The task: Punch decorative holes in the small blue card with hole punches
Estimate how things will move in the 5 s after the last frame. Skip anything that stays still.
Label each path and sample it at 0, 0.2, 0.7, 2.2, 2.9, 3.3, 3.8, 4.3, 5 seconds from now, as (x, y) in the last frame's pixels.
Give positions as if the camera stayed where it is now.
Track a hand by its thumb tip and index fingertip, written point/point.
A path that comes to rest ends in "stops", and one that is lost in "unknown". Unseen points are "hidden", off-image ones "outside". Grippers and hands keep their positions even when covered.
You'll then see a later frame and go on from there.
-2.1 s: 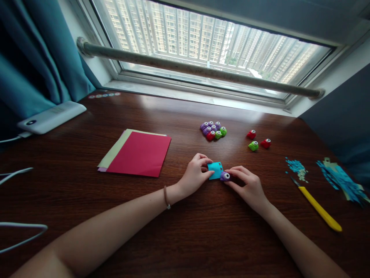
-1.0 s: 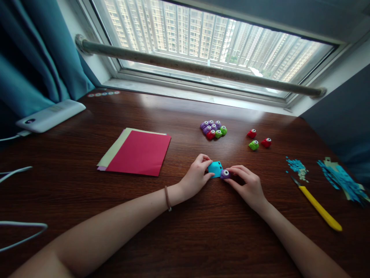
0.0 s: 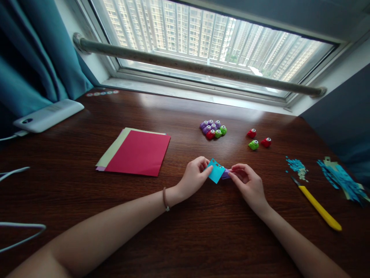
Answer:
small blue card: (216, 171) (213, 169) (215, 169) (216, 175) (215, 179) (215, 179) (219, 182) (220, 184) (217, 180)
purple hole punch: (225, 175) (225, 172) (229, 170) (224, 174) (222, 174) (223, 174) hidden hidden (244, 157)
left hand: (213, 166)/(209, 170) (211, 164)/(208, 169) (214, 164)/(209, 169) (218, 179)/(216, 178) (218, 186)/(211, 173) (219, 181)/(218, 160) (218, 187)/(229, 174) (217, 185)/(229, 172) (216, 183)/(217, 172)
right hand: (231, 174)/(233, 168) (228, 178)/(229, 165) (229, 177)/(232, 165) (229, 180)/(227, 169) (228, 179)/(223, 169) (228, 181)/(224, 167) (227, 183)/(225, 183) (228, 184)/(223, 177) (243, 162)/(244, 155)

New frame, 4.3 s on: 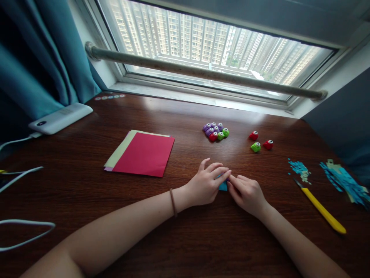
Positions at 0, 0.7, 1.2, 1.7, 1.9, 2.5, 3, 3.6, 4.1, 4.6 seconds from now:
small blue card: (223, 185) (220, 182) (220, 181) (219, 180) (219, 180) (221, 180) (217, 178) stops
purple hole punch: hidden (246, 159) (254, 146) stops
left hand: (220, 185)/(232, 173) (219, 184)/(220, 173) (218, 184)/(218, 174) (218, 182)/(219, 173) (218, 182)/(218, 173) (220, 181)/(225, 173) (230, 224)/(224, 223) (226, 212)/(225, 216) (226, 212)/(224, 214) (226, 212)/(223, 213)
right hand: (231, 185)/(226, 178) (246, 163)/(246, 156) (248, 151)/(256, 144) (228, 175)/(228, 176) (229, 175)/(230, 177) (235, 174)/(234, 177) (309, 159)/(309, 158) (300, 166)/(300, 165) (298, 163)/(292, 160) (295, 160)/(291, 157)

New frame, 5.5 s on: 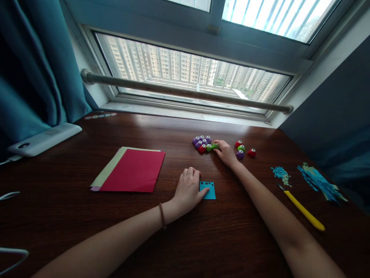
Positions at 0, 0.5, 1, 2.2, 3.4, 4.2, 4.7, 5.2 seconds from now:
green hole punch: (215, 146) (224, 179) (222, 182) (217, 189) (215, 191) (220, 193) (216, 191) (215, 190)
left hand: (207, 188)/(201, 179) (207, 189)/(202, 183) (211, 181)/(206, 185) (211, 187)/(206, 188) (212, 196)/(207, 186) (220, 209)/(224, 188) (218, 207)/(209, 180) (218, 207)/(206, 187)
right hand: (216, 149)/(213, 143) (226, 182)/(226, 174) (223, 189)/(223, 179) (220, 194)/(218, 184) (219, 196)/(215, 187) (220, 199)/(219, 197) (220, 198)/(217, 180) (221, 195)/(216, 181)

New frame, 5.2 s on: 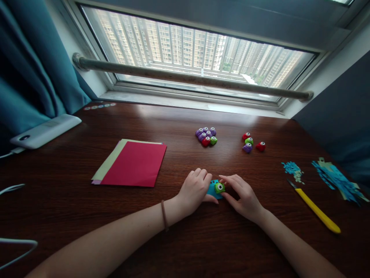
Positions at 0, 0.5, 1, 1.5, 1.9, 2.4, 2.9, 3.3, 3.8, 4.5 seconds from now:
small blue card: (213, 190) (213, 188) (210, 185) (206, 182) (209, 182) (216, 184) (223, 186) (221, 187) (218, 186) (212, 179)
green hole punch: (219, 188) (222, 191) hidden hidden hidden (220, 197) (230, 181) (229, 181) (248, 161) (252, 157)
left hand: (222, 205)/(209, 183) (227, 218)/(225, 181) (229, 218)/(226, 187) (232, 221)/(226, 188) (232, 227)/(222, 191) (228, 210)/(226, 187) (221, 205)/(220, 177) (216, 186)/(212, 187) (214, 182)/(214, 181) (207, 171)/(209, 173)
right hand: (225, 193)/(220, 178) (226, 198)/(220, 187) (225, 200)/(223, 199) (222, 200)/(222, 199) (223, 200)/(223, 200) (225, 197)/(224, 198) (234, 186)/(230, 178) (236, 186)/(232, 180) (250, 163)/(252, 158) (239, 172)/(237, 171)

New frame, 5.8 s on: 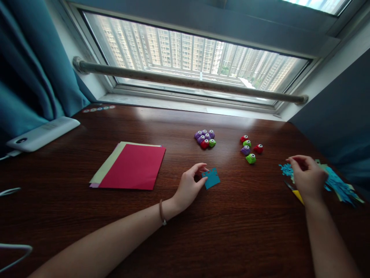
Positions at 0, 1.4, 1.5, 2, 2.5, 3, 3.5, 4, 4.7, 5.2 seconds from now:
small blue card: (211, 178) (214, 178) (213, 181) (213, 181) (209, 171) (212, 174) (211, 175) (211, 176) (209, 181) (209, 181)
green hole punch: (212, 143) (212, 143) (212, 143) (214, 146) (225, 163) (225, 172) (223, 175) (220, 178) (217, 182) (217, 183)
left hand: (207, 177)/(208, 165) (209, 177)/(210, 176) (209, 176)/(210, 176) (209, 176)/(211, 174) (206, 171)/(205, 166) (208, 174)/(208, 165) (208, 175)/(208, 166) (208, 176)/(209, 167) (204, 180)/(207, 170) (205, 180)/(207, 169)
right hand: (290, 159)/(292, 158) (216, 147)/(214, 135) (214, 148)/(214, 134) (216, 148)/(215, 138) (228, 167)/(229, 159) (227, 178)/(227, 169) (225, 180)/(224, 172) (224, 183)/(222, 174) (221, 187)/(218, 178) (221, 189)/(217, 177)

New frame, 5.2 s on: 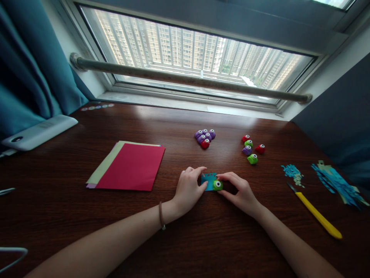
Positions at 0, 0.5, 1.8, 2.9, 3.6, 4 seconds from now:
left hand: (205, 182)/(207, 170) (205, 182)/(207, 171) (214, 196)/(223, 184) stops
right hand: (221, 191)/(218, 179) (221, 191)/(218, 179) (226, 195)/(220, 194) (226, 196)/(220, 196) (226, 196)/(220, 196) (226, 198)/(217, 194)

